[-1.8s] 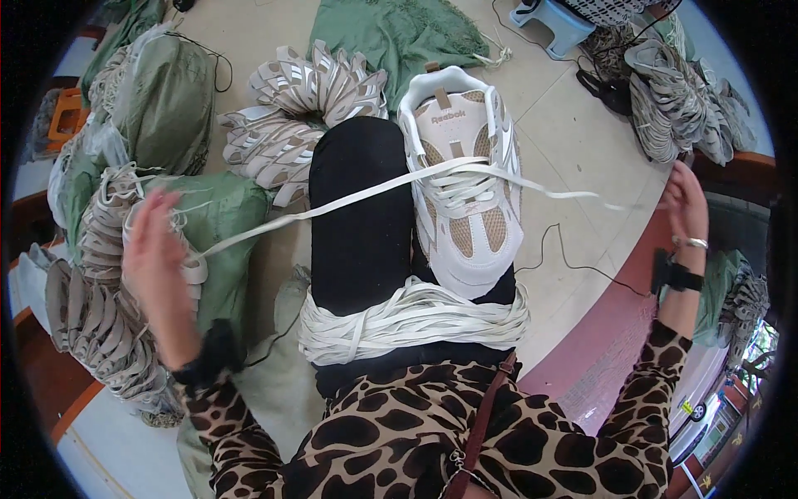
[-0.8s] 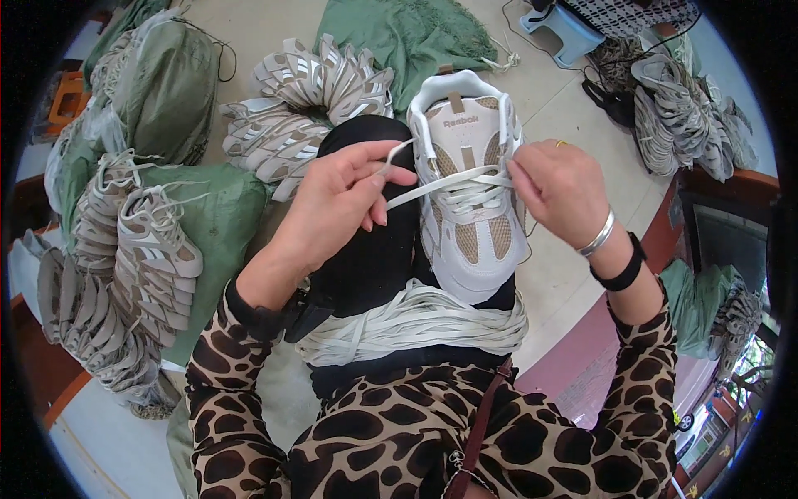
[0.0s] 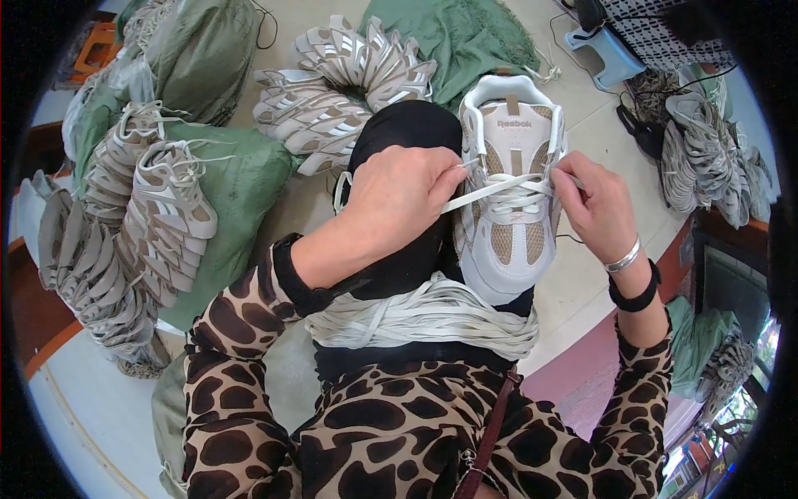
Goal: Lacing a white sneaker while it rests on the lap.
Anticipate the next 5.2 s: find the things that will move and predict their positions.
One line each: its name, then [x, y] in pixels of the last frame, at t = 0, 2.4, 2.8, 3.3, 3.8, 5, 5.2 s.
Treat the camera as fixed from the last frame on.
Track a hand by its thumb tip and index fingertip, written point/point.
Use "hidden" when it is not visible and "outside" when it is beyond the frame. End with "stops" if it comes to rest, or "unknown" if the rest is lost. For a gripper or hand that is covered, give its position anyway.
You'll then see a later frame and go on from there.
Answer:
white flat shoelace: [505, 190] [499, 180] [514, 189] [532, 182] [521, 194] [524, 175] [525, 181]
right hand: [559, 176]/[563, 177] [529, 1]/[510, 21] outside outside outside [629, 53]/[622, 48] [599, 57]/[575, 90]

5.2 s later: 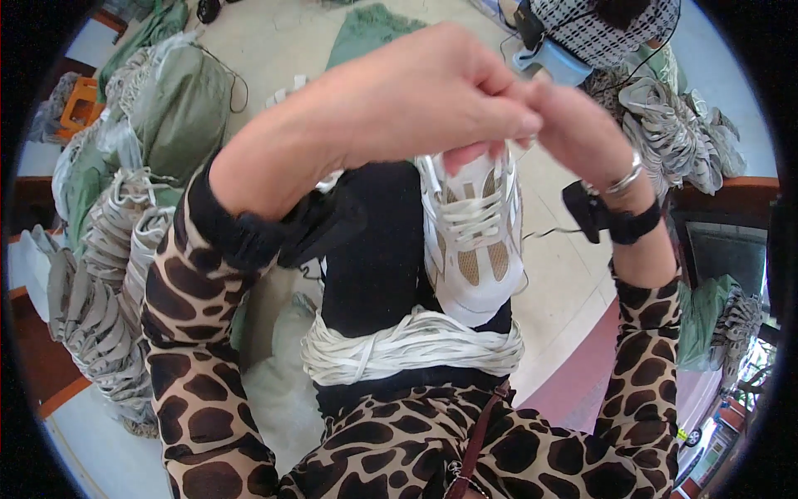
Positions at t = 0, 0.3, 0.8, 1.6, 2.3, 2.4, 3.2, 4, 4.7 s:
white flat shoelace: [471, 210] [470, 203] [467, 222] [467, 209] [461, 210] [461, 210] [460, 199] [469, 209] [499, 193]
left hand: [530, 128]/[510, 150] [384, 166]/[378, 189] [449, 124]/[448, 85] [463, 189]/[458, 186] [450, 196]/[449, 193] [450, 197]/[448, 195] [422, 139]/[423, 131] [409, 164]/[397, 169] [232, 224]/[237, 247]
right hand: [521, 83]/[507, 118] [553, 162]/[551, 189] [439, 167]/[456, 189] [490, 176]/[477, 189] [494, 194]/[470, 195] [494, 195]/[471, 194] [550, 182]/[539, 176] [579, 262]/[577, 259] [601, 44]/[538, 32]

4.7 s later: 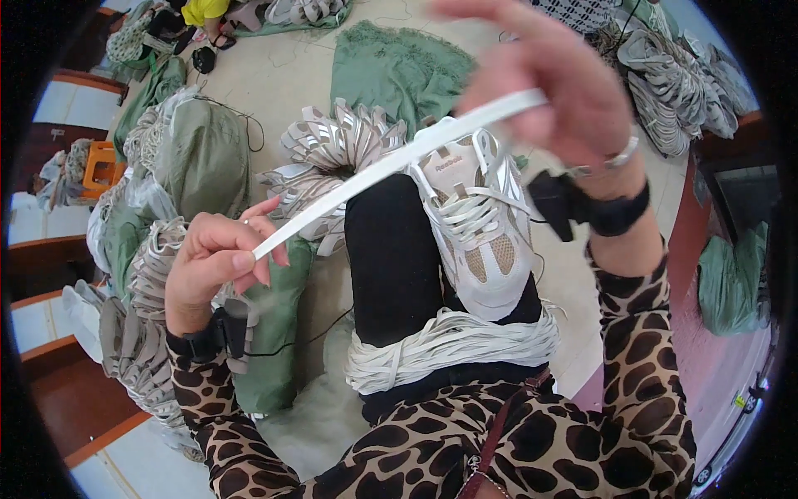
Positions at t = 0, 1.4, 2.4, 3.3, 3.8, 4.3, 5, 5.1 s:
white flat shoelace: [459, 193] [475, 209] [471, 200] [472, 204] [479, 201] [478, 207] stops
left hand: [250, 263]/[260, 281] [450, 199]/[446, 192] [401, 208]/[397, 196] [185, 343]/[188, 332] [232, 272]/[240, 262] [425, 213]/[424, 214] [433, 215]/[431, 222] [438, 215]/[434, 218]
right hand: [512, 10]/[446, 28] [493, 181]/[497, 176] [534, 205]/[538, 191] [662, 200]/[656, 192] [665, 184]/[662, 171] [521, 177]/[490, 162] [516, 174]/[504, 167] [518, 175]/[504, 166]

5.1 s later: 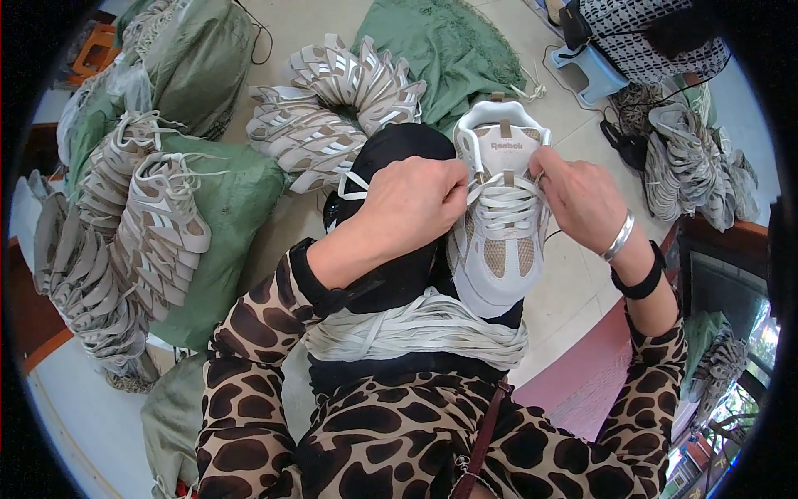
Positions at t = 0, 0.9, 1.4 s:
white flat shoelace: [505, 201] [505, 193] [492, 189]
left hand: [459, 191]/[450, 192] [501, 135]/[495, 132] [513, 24]/[513, 35]
right hand: [549, 183]/[542, 169] [532, 95]/[530, 98] [499, 4]/[501, 18]

